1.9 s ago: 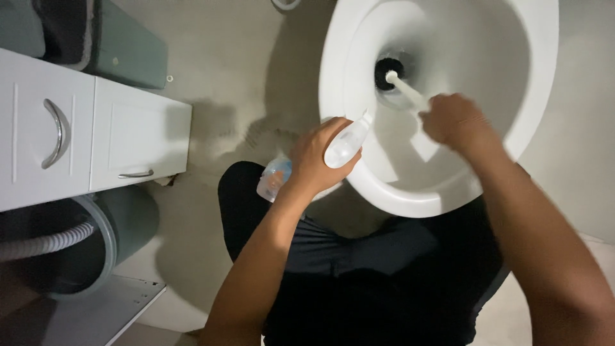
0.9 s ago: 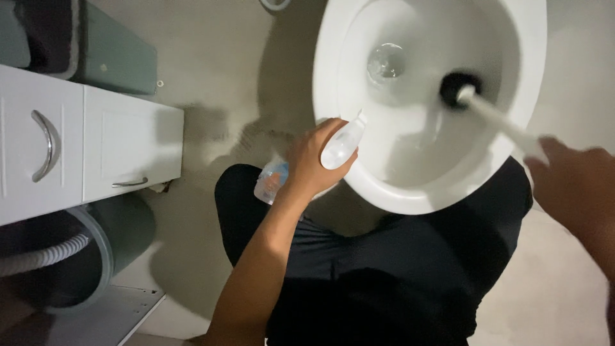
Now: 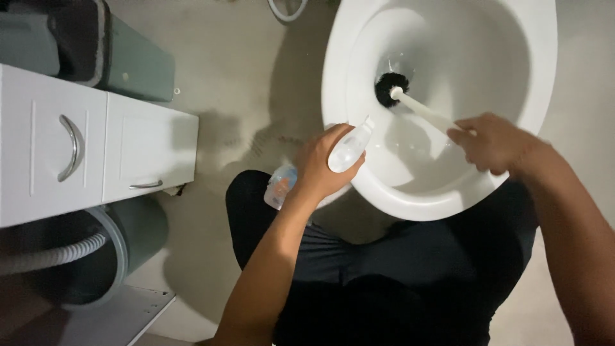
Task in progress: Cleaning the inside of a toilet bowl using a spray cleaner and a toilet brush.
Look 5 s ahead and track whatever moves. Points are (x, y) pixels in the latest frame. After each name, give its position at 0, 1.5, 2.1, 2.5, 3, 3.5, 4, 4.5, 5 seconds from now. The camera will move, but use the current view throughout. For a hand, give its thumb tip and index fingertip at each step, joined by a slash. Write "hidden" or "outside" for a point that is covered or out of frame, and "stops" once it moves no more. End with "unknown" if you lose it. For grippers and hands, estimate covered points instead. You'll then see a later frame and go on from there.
white toilet brush with black bristles: (421, 111) (422, 105) (445, 122) (417, 155) (485, 145) (448, 50) (455, 171) (467, 58) (480, 166)
left hand: (362, 154)/(357, 139) (359, 151)/(358, 138) (362, 153)/(355, 129) (374, 148)/(361, 138) stops
right hand: (456, 133)/(462, 130) (445, 126)/(456, 123) (482, 157)/(488, 147) (465, 191)/(465, 173) (535, 181)/(540, 176) (478, 102)/(492, 77) (511, 193)/(506, 190) (492, 116)/(505, 98) (536, 201)/(518, 174)

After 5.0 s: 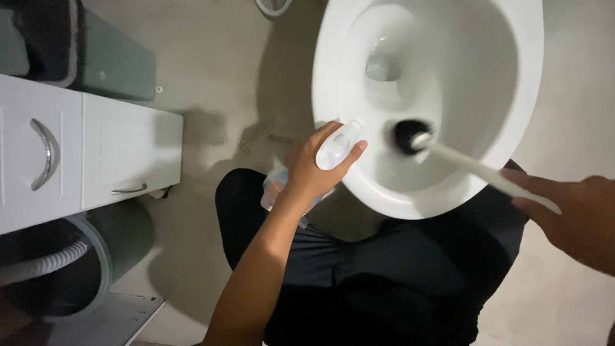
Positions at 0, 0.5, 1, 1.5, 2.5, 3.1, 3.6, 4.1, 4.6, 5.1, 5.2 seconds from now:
white toilet brush with black bristles: (469, 164) (400, 78) (400, 96) (400, 84) (407, 74) (405, 80) (409, 81) (416, 110) (415, 113) (392, 120) (399, 82)
right hand: (523, 199)/(506, 171) (420, 122)/(421, 101) (418, 120)/(419, 107) (414, 107)/(415, 96) (427, 95)/(425, 88) (424, 102)/(425, 100) (428, 102)/(429, 94) (450, 135)/(446, 123) (441, 138)/(443, 125) (433, 162)/(433, 139) (429, 132)/(432, 111)

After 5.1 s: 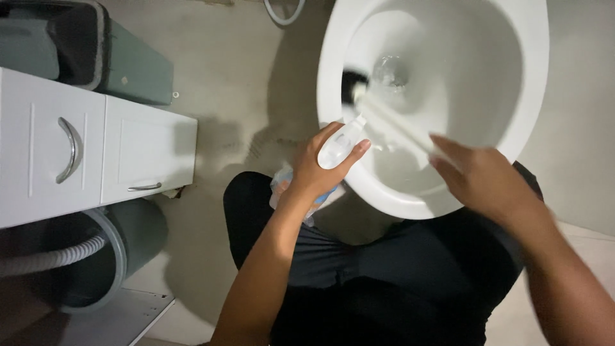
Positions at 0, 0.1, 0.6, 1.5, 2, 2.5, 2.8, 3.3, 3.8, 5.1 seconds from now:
white toilet brush with black bristles: (396, 120) (403, 82) (441, 183) (447, 47) (462, 138) (402, 92) (413, 112) (395, 92) (400, 71) (419, 107)
right hand: (439, 161)/(438, 139) (434, 131)/(436, 110) (497, 212)/(481, 190) (495, 87)/(497, 62) (511, 167)/(505, 146) (412, 114)/(420, 111) (436, 146)/(439, 130) (396, 97)/(398, 103) (405, 66)/(409, 67) (454, 133)/(441, 113)

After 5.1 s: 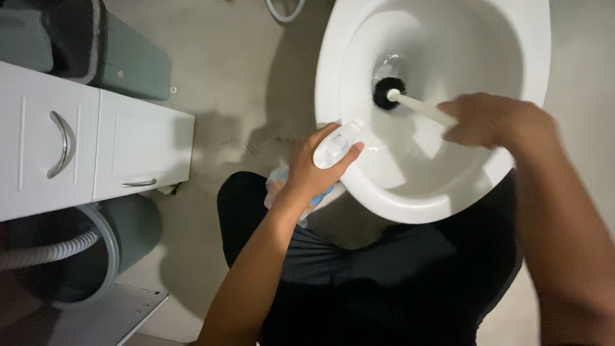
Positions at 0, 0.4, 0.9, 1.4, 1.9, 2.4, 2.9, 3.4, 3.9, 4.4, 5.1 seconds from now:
white toilet brush with black bristles: (420, 107) (408, 99) (435, 185) (439, 183) (438, 186) (482, 169) (409, 88) (489, 148) (401, 91) (406, 80) (400, 115)
left hand: (358, 147)/(350, 133) (357, 148)/(352, 133) (353, 143)/(346, 137) (358, 143)/(350, 134) (365, 157)/(356, 149) (364, 154)/(356, 142) (364, 148)/(351, 147) (364, 146)/(352, 149) (364, 147)/(350, 147) (362, 147)/(352, 146) (357, 148)/(347, 146)
right hand: (454, 135)/(442, 114) (430, 141)/(430, 127) (503, 247)/(476, 193) (487, 233)/(477, 195) (487, 239)/(478, 200) (522, 225)/(528, 191) (429, 116)/(432, 99) (542, 178)/(532, 156) (419, 112)/(429, 121) (422, 84)/(407, 93) (414, 160)/(423, 140)

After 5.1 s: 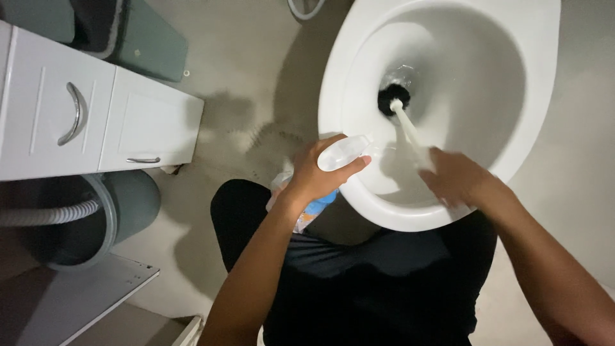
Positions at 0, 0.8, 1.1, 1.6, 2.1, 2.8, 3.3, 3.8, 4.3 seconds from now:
white toilet brush with black bristles: (410, 133) (402, 169) (402, 106) (406, 182) (412, 195) (395, 168) (404, 110) (399, 112) (396, 176)
left hand: (366, 163)/(356, 159) (364, 165)/(358, 153) (362, 165)/(355, 161) (363, 161)/(352, 148) (350, 152)/(337, 142) (352, 155)/(341, 141) stops
right hand: (419, 179)/(430, 160) (431, 212)/(429, 186) (404, 153)/(416, 135) (451, 231)/(441, 208) (451, 248)/(443, 221) (436, 213)/(428, 192) (411, 153)/(415, 143) (414, 159)/(416, 150) (431, 221)/(427, 198)

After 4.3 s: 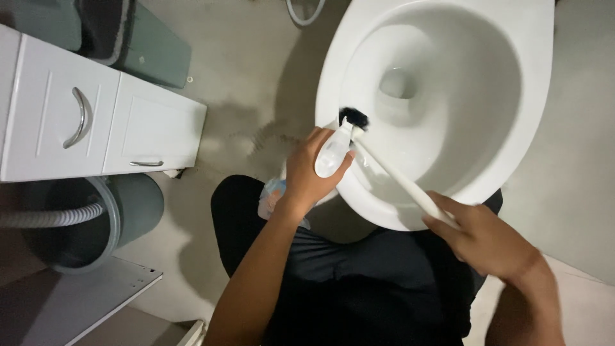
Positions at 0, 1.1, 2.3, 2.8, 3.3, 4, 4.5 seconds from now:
white toilet brush with black bristles: (394, 173) (403, 104) (418, 120) (405, 97) (410, 107) (406, 178) (409, 118)
right hand: (430, 217)/(426, 195) (413, 152)/(424, 140) (444, 143)/(454, 139) (406, 97)/(413, 109) (429, 134)/(429, 121) (445, 221)/(438, 188) (418, 148)/(427, 144)

